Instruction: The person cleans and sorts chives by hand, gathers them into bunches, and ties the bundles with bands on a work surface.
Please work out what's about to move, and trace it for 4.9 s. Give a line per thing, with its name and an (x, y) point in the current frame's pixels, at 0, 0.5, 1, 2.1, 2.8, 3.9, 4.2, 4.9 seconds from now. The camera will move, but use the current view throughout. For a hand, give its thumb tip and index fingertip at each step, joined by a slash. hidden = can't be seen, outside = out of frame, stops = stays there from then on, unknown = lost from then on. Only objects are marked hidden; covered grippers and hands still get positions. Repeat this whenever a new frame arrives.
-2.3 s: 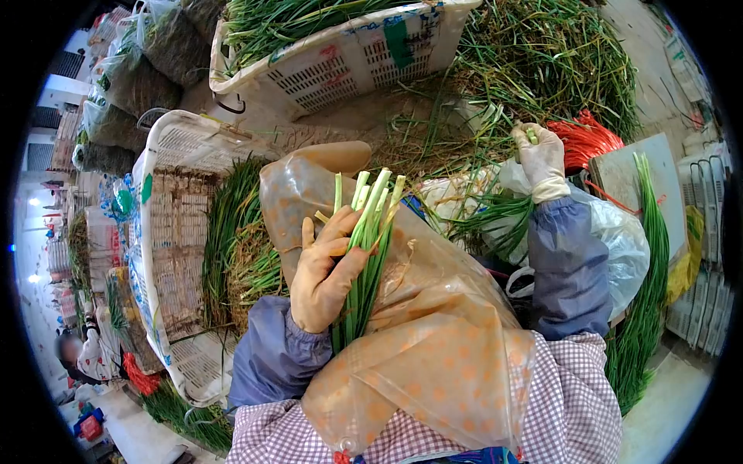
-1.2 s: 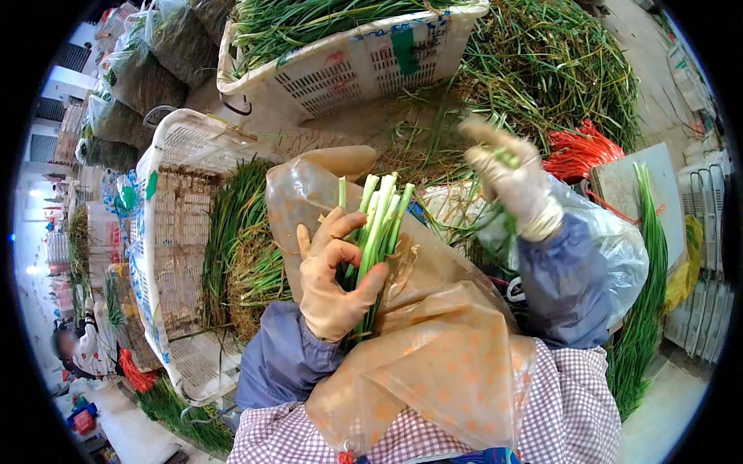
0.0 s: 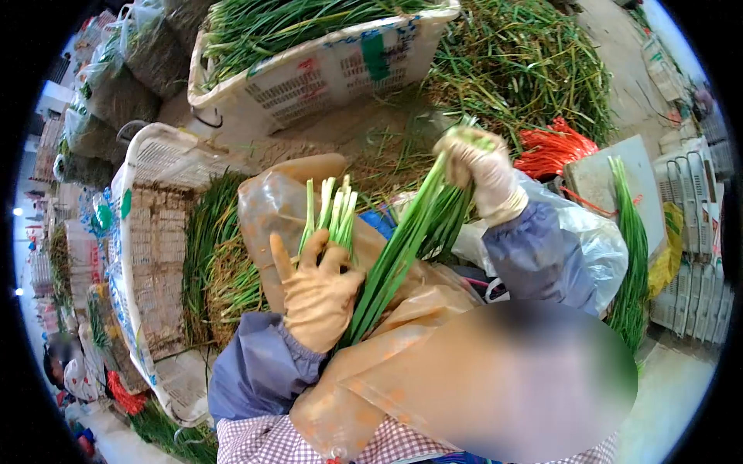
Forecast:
bunch of unsorted chives: (331, 238) (364, 224) (353, 203) (353, 203) (353, 203) (340, 252) (314, 250) (314, 244)
bunch of cleaned chives: (432, 209) (525, 141) (527, 145) (490, 190) (444, 239) (428, 229) (450, 170) (410, 222)
left hand: (353, 285)/(362, 273) (376, 287)/(394, 264) (453, 192)/(454, 175) (437, 186)/(454, 191) (358, 264)/(318, 195) (355, 222)/(354, 194) (313, 221)/(324, 195) (304, 218)/(324, 191)
right hand: (448, 138)/(440, 146) (568, 70)/(566, 82) (563, 69)/(556, 75) (468, 150)/(448, 124) (398, 222)/(397, 216) (383, 181)/(371, 176) (516, 79)/(504, 82) (365, 245)/(375, 241)

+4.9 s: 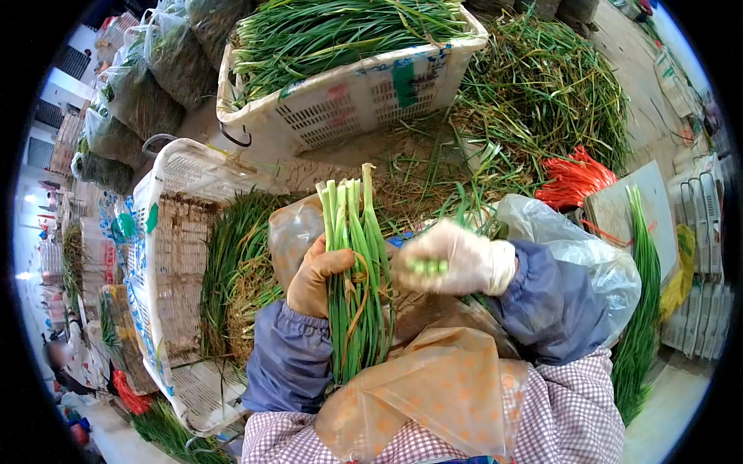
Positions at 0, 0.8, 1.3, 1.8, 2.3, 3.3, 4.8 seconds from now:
bunch of unsorted chives: (354, 278) (368, 282) (375, 288) (354, 280) (364, 288) (353, 287) (355, 284)
bunch of cleaned chives: (447, 261) (454, 263) (461, 255) (481, 224) (443, 264) (446, 264) (462, 243)
left hand: (348, 255)/(363, 225) (385, 250)/(371, 223) (394, 255)/(392, 232) (361, 248)/(373, 221) (363, 251)/(362, 228) (349, 250)/(361, 226) (360, 250)/(360, 228)
right hand: (405, 282)/(413, 278) (408, 231)/(409, 229) (426, 217)/(409, 200) (443, 186)/(436, 174) (403, 240)/(404, 237) (408, 235)/(402, 228) (458, 171)/(458, 167)

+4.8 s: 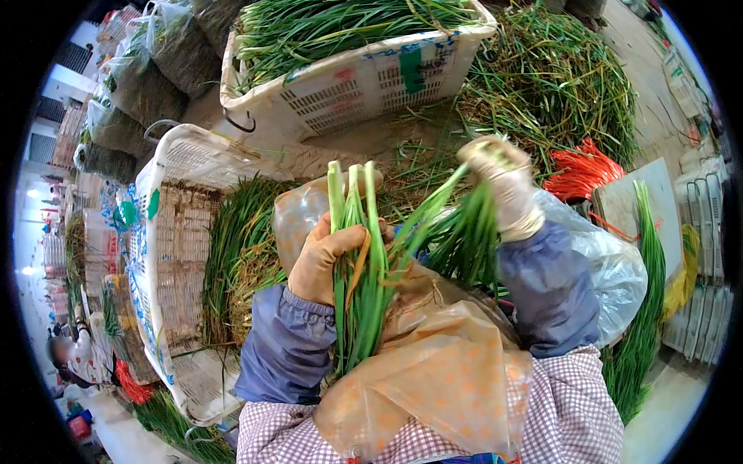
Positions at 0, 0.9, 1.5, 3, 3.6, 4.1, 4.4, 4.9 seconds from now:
bunch of unsorted chives: (360, 269) (370, 268) (368, 260) (388, 267) (375, 264) (378, 265) (362, 256) (414, 226)
bunch of cleaned chives: (470, 230) (449, 248) (459, 244) (465, 246) (502, 231) (472, 224) (512, 206) (517, 213)
left hand: (366, 234)/(366, 211) (391, 229)/(386, 206) (380, 228)/(381, 209) (411, 232)/(405, 217) (388, 220)/(387, 217) (404, 231)/(403, 228) (373, 214)/(379, 208) (474, 158)/(467, 148)
right hand: (468, 155)/(468, 151) (415, 212)/(403, 209) (417, 201)/(411, 195) (422, 192)/(424, 188) (490, 141)/(494, 150) (480, 147)/(474, 145) (554, 126)/(555, 129) (566, 139)/(554, 139)

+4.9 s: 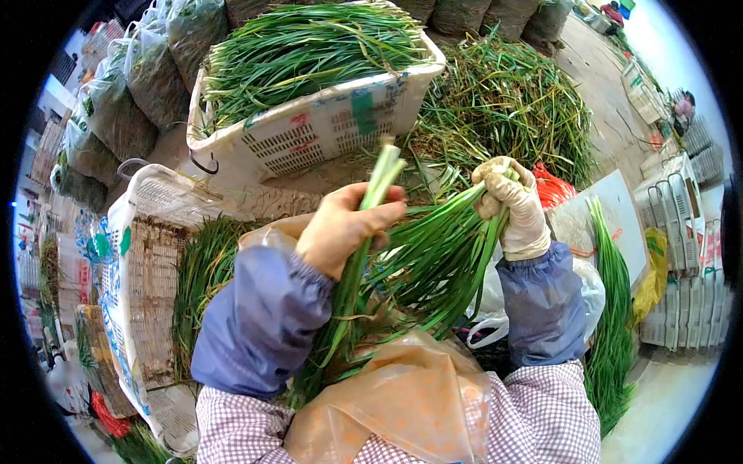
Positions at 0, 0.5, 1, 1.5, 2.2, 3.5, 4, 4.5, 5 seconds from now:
bunch of unsorted chives: (352, 267) (325, 277) (446, 210) (431, 234) (340, 283) (322, 281) (328, 294) (335, 298) (344, 303)
bunch of cleaned chives: (447, 249) (469, 234) (456, 262) (465, 257) (465, 250) (399, 270) (445, 224) (400, 269) (397, 272)
left hand: (403, 203)/(399, 193) (363, 219)/(354, 213) (455, 223)/(454, 203) (456, 242)/(456, 231) (373, 254)/(365, 242) (337, 249)/(330, 231) (337, 250)/(341, 232) (348, 253)/(340, 241) (359, 251)/(357, 237)
right hand: (491, 176)/(481, 177) (525, 153)/(527, 161) (482, 173)/(483, 179) (502, 176)/(500, 177) (529, 170)/(528, 174) (387, 218)/(384, 219) (496, 146)/(498, 142) (379, 220)/(379, 214) (361, 225)/(360, 222)

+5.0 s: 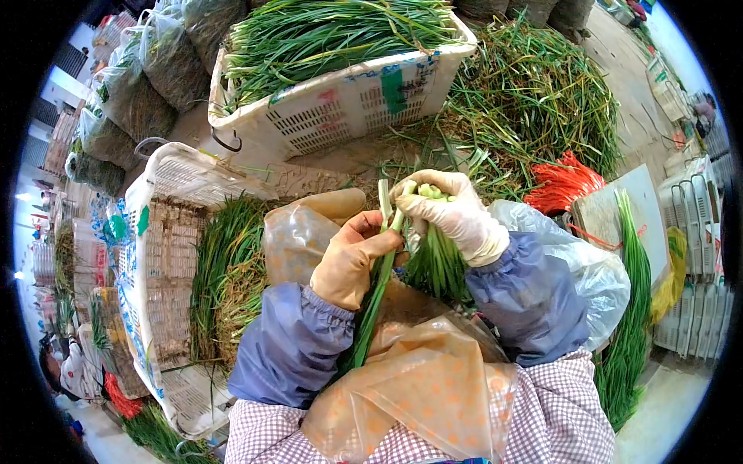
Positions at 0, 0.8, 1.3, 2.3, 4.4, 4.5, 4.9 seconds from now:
bunch of unsorted chives: (377, 284) (360, 260) hidden hidden hidden hidden hidden
bunch of cleaned chives: (437, 253) (497, 231) (548, 220) (544, 189) (447, 168) (432, 162) (371, 158)
left hand: (396, 230)/(393, 215) (394, 168)/(392, 121) (382, 282)/(389, 273) (485, 197)/(488, 208) (419, 264)/(452, 267) (420, 256)/(453, 256) (427, 236)/(429, 216)
right hand: (400, 202)/(399, 199) (557, 144)/(546, 148) (639, 160)/(628, 155) (605, 157)/(603, 157) (495, 282)/(490, 292) (428, 332)/(398, 328) (442, 271)/(454, 264)

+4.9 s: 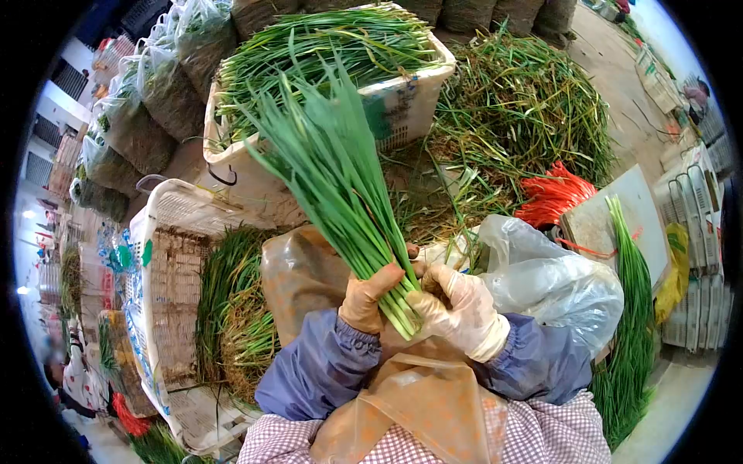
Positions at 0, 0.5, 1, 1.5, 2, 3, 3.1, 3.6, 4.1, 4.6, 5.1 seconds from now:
bunch of cleaned chives: (342, 197) (335, 149) (350, 149) (354, 152) (361, 155) (357, 156) (356, 158) (360, 162) (355, 156) (354, 151) (352, 151)
left hand: (397, 267)/(404, 246) (353, 192)/(390, 172) (378, 197)/(403, 177) (375, 188)/(404, 177) (369, 191)/(393, 174) (383, 184)/(403, 177) (387, 188)/(404, 183) (398, 193)/(409, 190) (398, 197)/(411, 196) (406, 209)/(415, 201) (397, 214)/(413, 204)
right hand: (411, 300)/(427, 292) (387, 199)/(377, 223) (402, 165)/(395, 150) (424, 225)/(415, 218) (434, 192)/(427, 173) (411, 232)/(417, 222) (411, 229)/(417, 222) (424, 219)/(429, 221) (427, 215)/(429, 221) (416, 246)/(423, 253) (374, 156)/(375, 148)

